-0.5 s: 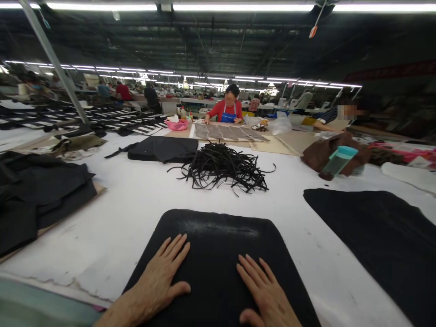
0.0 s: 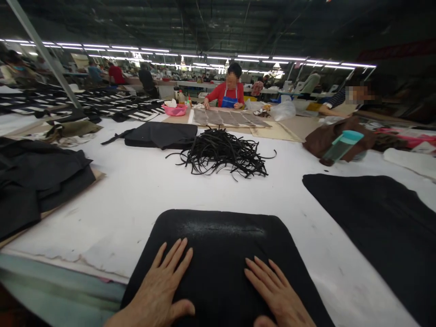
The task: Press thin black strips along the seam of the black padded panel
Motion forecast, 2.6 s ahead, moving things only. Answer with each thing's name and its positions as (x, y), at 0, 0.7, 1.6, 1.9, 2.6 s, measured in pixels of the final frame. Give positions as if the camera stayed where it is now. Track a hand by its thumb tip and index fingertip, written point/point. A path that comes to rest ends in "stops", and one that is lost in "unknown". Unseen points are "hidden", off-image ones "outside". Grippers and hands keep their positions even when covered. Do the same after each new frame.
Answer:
black padded panel: (218, 274) (218, 293) (219, 291) (218, 279) (219, 276)
left hand: (193, 309)/(195, 250) outside/(196, 289) (142, 313)/(175, 282) (160, 282)/(169, 264) (192, 227)/(194, 232)
right hand: (253, 324)/(245, 272) outside/(233, 319) outside/(256, 317) unknown

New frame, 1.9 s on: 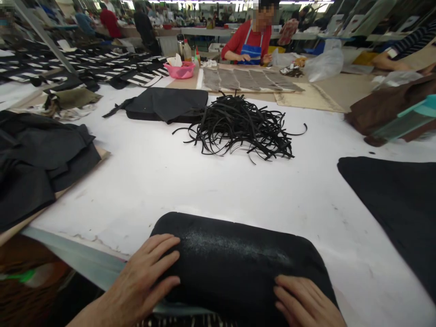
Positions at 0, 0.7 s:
left hand: (171, 274)/(180, 256) (203, 218)/(205, 222)

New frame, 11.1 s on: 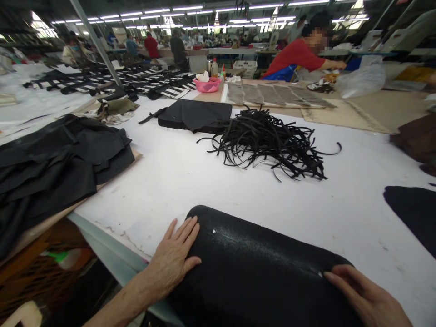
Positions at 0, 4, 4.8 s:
thin black strip: hidden (244, 205) (263, 257)
right hand: (330, 274)/(334, 274) (269, 239)/(262, 241) (323, 274)/(330, 291)

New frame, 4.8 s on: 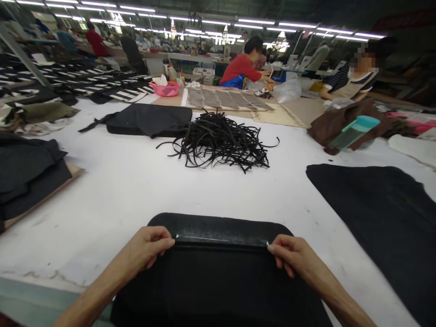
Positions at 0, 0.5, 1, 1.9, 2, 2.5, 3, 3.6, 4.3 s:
left hand: (176, 239)/(167, 250) (175, 240)/(165, 252) (175, 242)/(169, 248) (170, 240)/(169, 246) (170, 240)/(169, 247) (173, 238)/(167, 246) (171, 238)/(167, 243) (173, 239)/(173, 242) (180, 253)/(193, 242)
right hand: (267, 245)/(274, 256) (270, 252)/(282, 269) (270, 251)/(278, 265) (269, 246)/(277, 262) (269, 247)/(278, 262) (270, 244)/(275, 257) (272, 246)/(275, 257) (273, 246)/(278, 254) (275, 257)/(263, 250)

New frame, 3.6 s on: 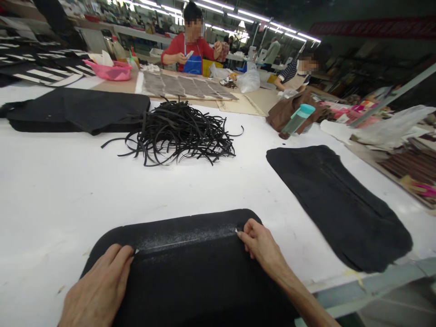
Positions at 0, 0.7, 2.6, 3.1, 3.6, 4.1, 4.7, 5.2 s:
thin black strip: hidden hidden (163, 164) (150, 196) (193, 213) (195, 233) stops
left hand: (130, 257)/(132, 259) (138, 273)/(155, 254) (133, 227)/(145, 233) (146, 210)/(164, 196) (138, 218)/(140, 226) (134, 244)/(128, 250) (133, 246)/(130, 252) (132, 247)/(130, 252)
right hand: (241, 232)/(245, 238) (242, 244)/(232, 240) (176, 171)/(172, 170) (168, 197)/(168, 207) (234, 206)/(237, 221) (234, 222)/(240, 230) stops

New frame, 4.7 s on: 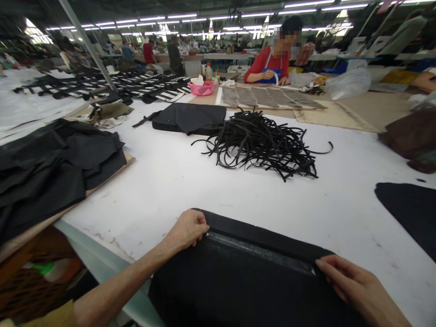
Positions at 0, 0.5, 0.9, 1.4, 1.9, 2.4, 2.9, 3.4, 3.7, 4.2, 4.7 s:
left hand: (207, 228)/(205, 232) (206, 229)/(204, 232) (207, 228)/(204, 232) (208, 227)/(203, 231) (206, 226)/(201, 228) (202, 237)/(214, 232) (199, 239)/(211, 232) (198, 240)/(218, 232) (196, 242)/(216, 233) (200, 242)/(217, 233) (229, 251)/(252, 243)
right hand: (315, 260)/(317, 270) (316, 261)/(319, 272) (315, 260)/(318, 271) (316, 262)/(321, 273) (318, 265)/(320, 274) (320, 267)/(320, 274) (321, 269)/(321, 274) (320, 268)/(327, 275) (329, 272)/(331, 277) (325, 285)/(303, 268) (280, 268)/(264, 248)

